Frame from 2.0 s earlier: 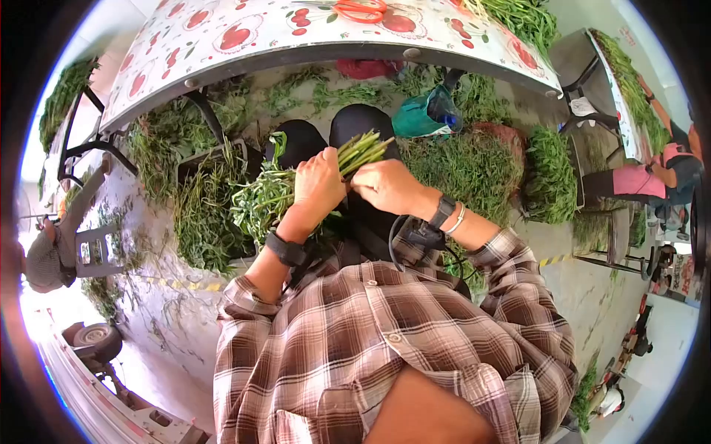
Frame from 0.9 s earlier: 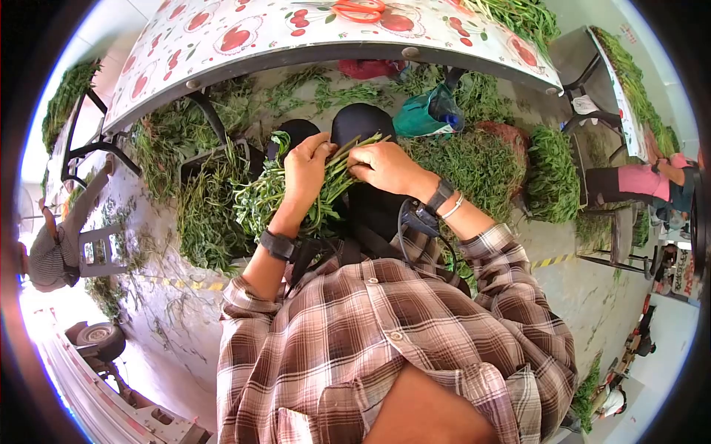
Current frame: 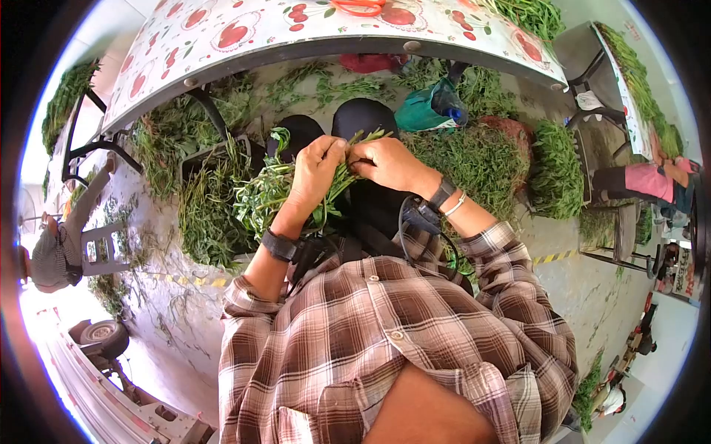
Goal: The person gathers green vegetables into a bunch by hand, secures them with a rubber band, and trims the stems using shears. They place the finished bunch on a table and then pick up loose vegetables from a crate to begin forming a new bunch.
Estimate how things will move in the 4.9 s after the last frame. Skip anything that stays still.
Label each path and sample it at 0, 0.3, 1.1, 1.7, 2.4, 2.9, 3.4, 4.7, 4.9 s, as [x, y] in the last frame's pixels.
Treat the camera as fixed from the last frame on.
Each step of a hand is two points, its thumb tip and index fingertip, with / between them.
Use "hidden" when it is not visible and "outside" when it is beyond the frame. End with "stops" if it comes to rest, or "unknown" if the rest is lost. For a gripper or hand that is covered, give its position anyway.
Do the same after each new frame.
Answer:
left hand: [340, 140]/[337, 152] [348, 151]/[343, 159] [357, 176]/[357, 170] [357, 170]/[355, 165] [348, 160]/[347, 143] stops
right hand: [357, 168]/[355, 164] [361, 168]/[360, 163] [357, 149]/[348, 139] [364, 152]/[363, 148] [369, 159]/[366, 148] [361, 165]/[363, 161] [360, 159]/[364, 153] [357, 161]/[350, 153] [356, 161]/[349, 153]

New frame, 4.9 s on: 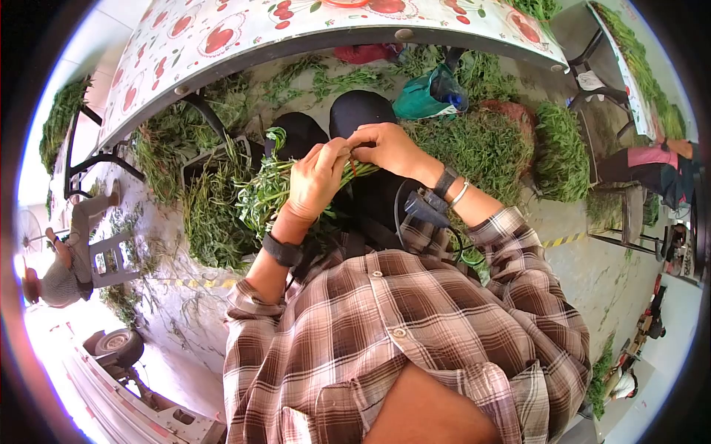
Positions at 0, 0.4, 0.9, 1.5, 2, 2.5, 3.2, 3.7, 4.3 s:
bunch of green vegetables: [283, 181] [283, 184] [286, 186] [289, 185] [297, 186] [297, 183] [291, 186] stops
left hand: [344, 155]/[343, 144] [344, 151]/[348, 145] [335, 154]/[342, 151] [348, 158]/[343, 160] [354, 159]/[349, 166] [351, 159]/[344, 162] [347, 173]/[347, 165] [351, 172]/[350, 166] [344, 169]/[343, 164]
right hand: [354, 156]/[347, 148] [360, 156]/[363, 150] [373, 175]/[370, 169] [371, 174]/[371, 170] [374, 174]/[369, 170] [377, 175]/[374, 171] [363, 173]/[368, 168] [363, 169]/[360, 162] [365, 170]/[367, 167]

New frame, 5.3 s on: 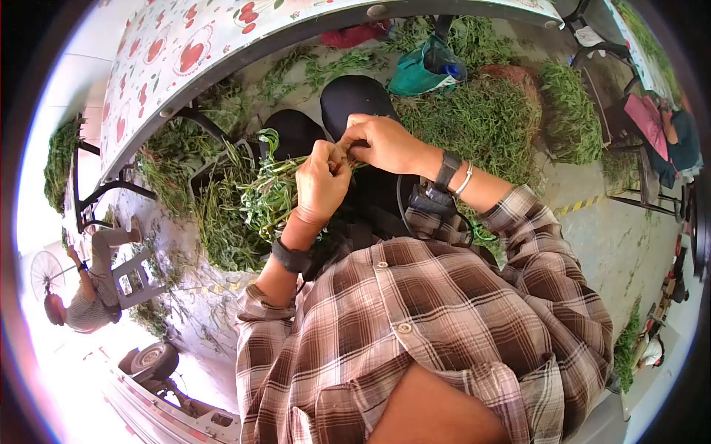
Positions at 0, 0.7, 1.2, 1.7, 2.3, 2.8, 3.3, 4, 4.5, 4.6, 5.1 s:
bunch of green vegetables: [289, 184] [286, 185] [281, 184] [282, 191] [295, 179] [265, 212] [264, 201] [212, 136] [291, 157] [293, 155] [299, 171]
red rubber band: hidden hidden hidden [344, 148] [287, 158] [260, 189] [253, 173] [151, 158] [264, 150] [268, 154] [270, 152]
left hand: [342, 160]/[334, 155] [337, 142]/[326, 140] [339, 149]/[327, 147] [341, 162]/[335, 149] [308, 166]/[283, 131] [289, 205]/[254, 145] [278, 179]/[267, 151] [142, 205]/[159, 98] [253, 126]/[256, 116] [256, 130]/[258, 120] [278, 177]/[280, 113]
right hand: [355, 154]/[348, 150] [348, 145]/[345, 139] [352, 148]/[350, 144] [357, 143]/[356, 141] [366, 115]/[354, 87] [231, 185]/[216, 160] [232, 168]/[212, 140] [298, 129]/[271, 100] [299, 183]/[266, 114] [299, 184]/[279, 128] [307, 181]/[291, 151]

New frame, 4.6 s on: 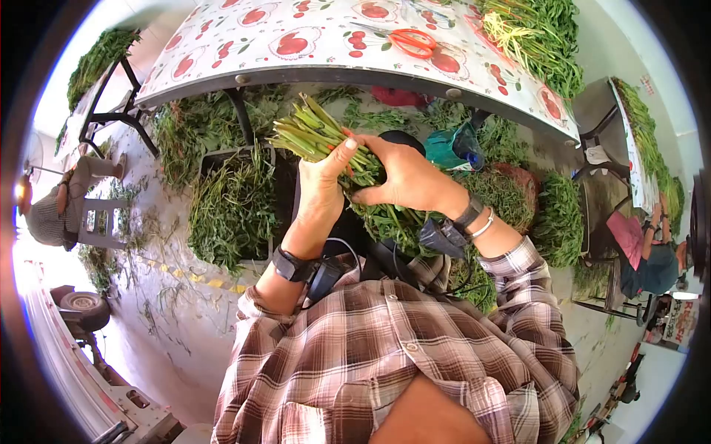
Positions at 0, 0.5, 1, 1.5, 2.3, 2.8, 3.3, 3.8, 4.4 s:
bunch of green vegetables: [364, 175] [364, 190] [371, 195] [363, 198] [210, 156] [300, 191] [302, 188] [314, 190] [312, 191]
orange-handled shears: [403, 40] [403, 40] [403, 40] [403, 40] [397, 42] [414, 164] [398, 185] [406, 192] [404, 191]
red rubber band: [347, 164] [351, 163] [355, 153] [333, 161] hidden hidden hidden hidden hidden
left hand: [352, 140]/[348, 133] [361, 185]/[366, 137] [363, 161]/[371, 148] [337, 168]/[341, 156] [237, 163]/[225, 149] [332, 198]/[323, 177] [337, 186]/[323, 168] [345, 195]/[335, 170] [343, 193]/[334, 167]
right hand: [358, 200]/[356, 149] [368, 201]/[356, 172] [368, 194]/[361, 162] [348, 185]/[368, 169] [401, 47]/[417, 46] [410, 183]/[411, 175] [388, 222]/[400, 192] [391, 222]/[412, 208] [392, 204]/[406, 205]

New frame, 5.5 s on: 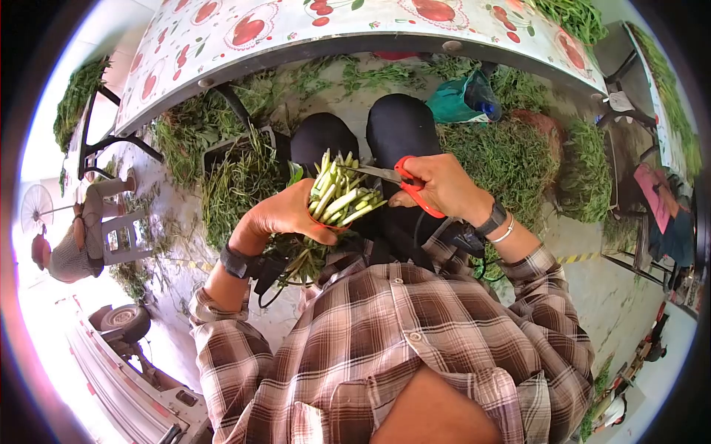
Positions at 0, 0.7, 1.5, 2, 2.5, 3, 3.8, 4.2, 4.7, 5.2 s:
bunch of green vegetables: [317, 216] [332, 218] [336, 222] [329, 213] [334, 214] [330, 218] [333, 220] [314, 219] [308, 225] [310, 220]
orange-handled shears: [404, 180] [408, 183] [414, 180] [431, 168] [394, 143] [354, 174] [368, 153] [409, 154] [389, 188] [390, 179]
red rubber band: [331, 228] [345, 230] [350, 229] [339, 211] [362, 210] [368, 213] [360, 210] [314, 212] [311, 239] [317, 228]
left hand: [335, 246]/[346, 214] [348, 246]/[359, 223] [355, 248]/[370, 224] [355, 225]/[353, 203] [373, 216]/[357, 191] [375, 219]/[365, 203] [375, 222]/[359, 193] [335, 218]/[324, 192] [324, 217]/[318, 200] [329, 203]/[323, 193]
right hand: [392, 207]/[416, 183] [401, 224]/[411, 182] [407, 212]/[417, 177] [419, 202]/[439, 173] [400, 159]/[393, 137] [373, 178]/[355, 162] [366, 168]/[361, 147] [397, 197]/[414, 156] [394, 239]/[400, 182] [392, 227]/[405, 173]

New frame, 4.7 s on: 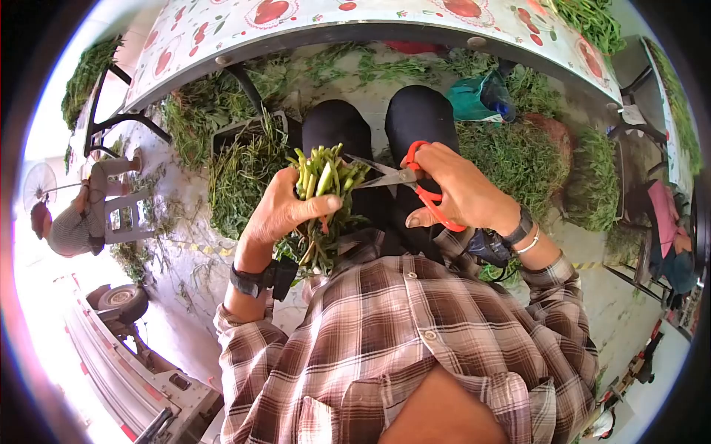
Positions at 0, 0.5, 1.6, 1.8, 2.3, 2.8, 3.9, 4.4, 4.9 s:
bunch of green vegetables: [322, 209] [325, 203] [333, 206] [326, 203] [334, 190] [335, 188] [339, 182] [345, 184] [340, 188]
orange-handled shears: [409, 175] [410, 166] [406, 163] [412, 164] [380, 151] [369, 133] outside outside outside
red rubber band: [324, 223] [331, 212] [335, 226] [329, 219] [338, 190] [349, 178] [347, 165] [355, 166] [358, 168]
left hand: [342, 200]/[334, 184] [347, 187]/[339, 177] [364, 218]/[354, 170] [351, 197]/[343, 168] [353, 174]/[356, 152] [353, 163]/[358, 150] [341, 141]/[348, 137] [346, 143]/[353, 141] [350, 146]/[353, 147]
right hand: [409, 229]/[419, 172] [408, 216]/[424, 163] [406, 217]/[417, 158] [408, 208]/[425, 161] [373, 167]/[371, 152] [361, 151]/[371, 140] [477, 1]/[494, 8] [381, 127]/[378, 122] [370, 155]/[365, 147]

